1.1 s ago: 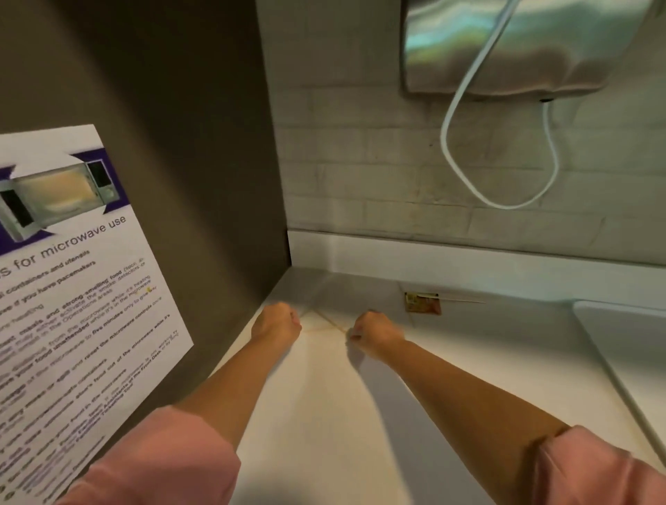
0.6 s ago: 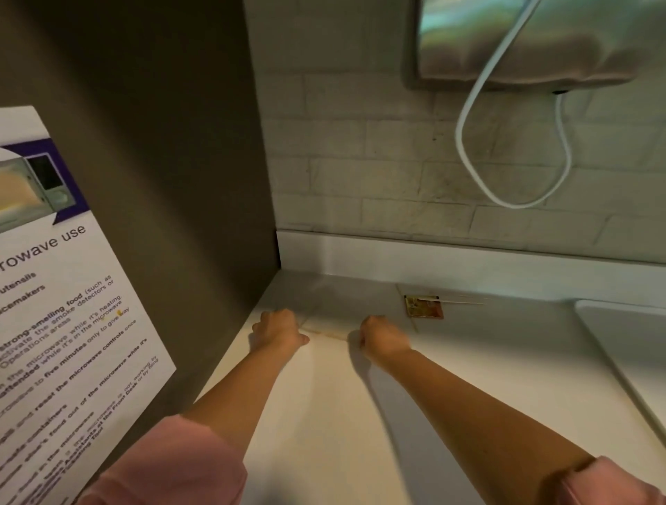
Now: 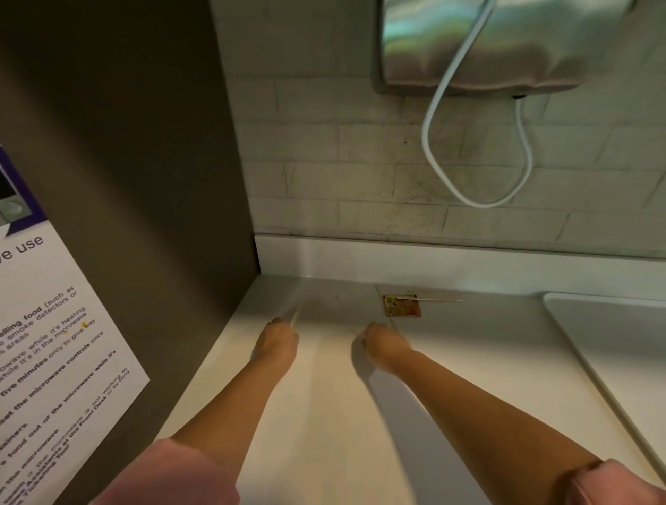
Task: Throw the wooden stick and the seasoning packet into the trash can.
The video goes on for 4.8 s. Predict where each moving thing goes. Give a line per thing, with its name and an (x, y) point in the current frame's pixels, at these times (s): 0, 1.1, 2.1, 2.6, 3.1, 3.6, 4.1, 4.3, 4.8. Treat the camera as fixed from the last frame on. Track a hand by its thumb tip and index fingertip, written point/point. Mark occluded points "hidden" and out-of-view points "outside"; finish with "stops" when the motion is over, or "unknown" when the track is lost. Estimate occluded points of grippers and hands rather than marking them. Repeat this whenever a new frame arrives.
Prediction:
pair of wooden sticks: (291, 321) (329, 298) (344, 298) (325, 306) (327, 304) (327, 304) (323, 308) (323, 307) (323, 322)
wooden stick: (429, 300) (429, 300) (379, 286) (337, 324) (342, 340) (338, 342) (330, 350) (330, 350) (332, 363)
gold and orange seasoning packet: (402, 305) (402, 305) (402, 305) (403, 305) (404, 305) (348, 295) (339, 309) (340, 308) (340, 321)
left hand: (285, 332)/(279, 332) (334, 296)/(344, 304) (353, 290)/(362, 304) (329, 298)/(334, 304) (335, 299)/(342, 306) (342, 287)/(353, 300) (340, 309)/(343, 310) (341, 307)/(344, 309) (341, 320)/(343, 323)
right hand: (367, 343)/(368, 341) (436, 304)/(425, 288) (383, 290)/(380, 289) (379, 302)/(367, 293) (407, 324)/(410, 321) (358, 303)/(353, 309) (389, 311)/(392, 306) (401, 309)/(395, 306) (396, 331)/(396, 320)

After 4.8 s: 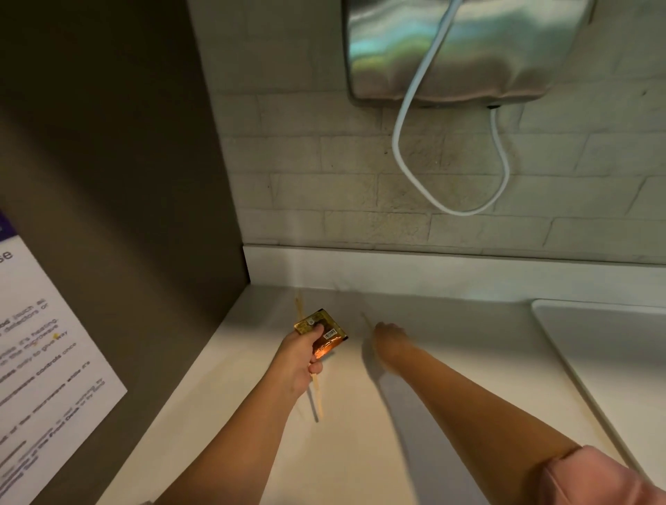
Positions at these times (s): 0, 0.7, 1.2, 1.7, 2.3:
pair of wooden sticks: (305, 333) (358, 383) outside outside hidden
wooden stick: (314, 375) (364, 443) outside outside hidden
wooden stick: (375, 330) (425, 405) outside hidden hidden
gold and orange seasoning packet: (322, 332) (386, 404) outside hidden hidden
left hand: (324, 331)/(326, 333) (369, 372)/(381, 381) outside unknown
right hand: (382, 341)/(383, 330) (376, 371)/(379, 395) outside outside unknown

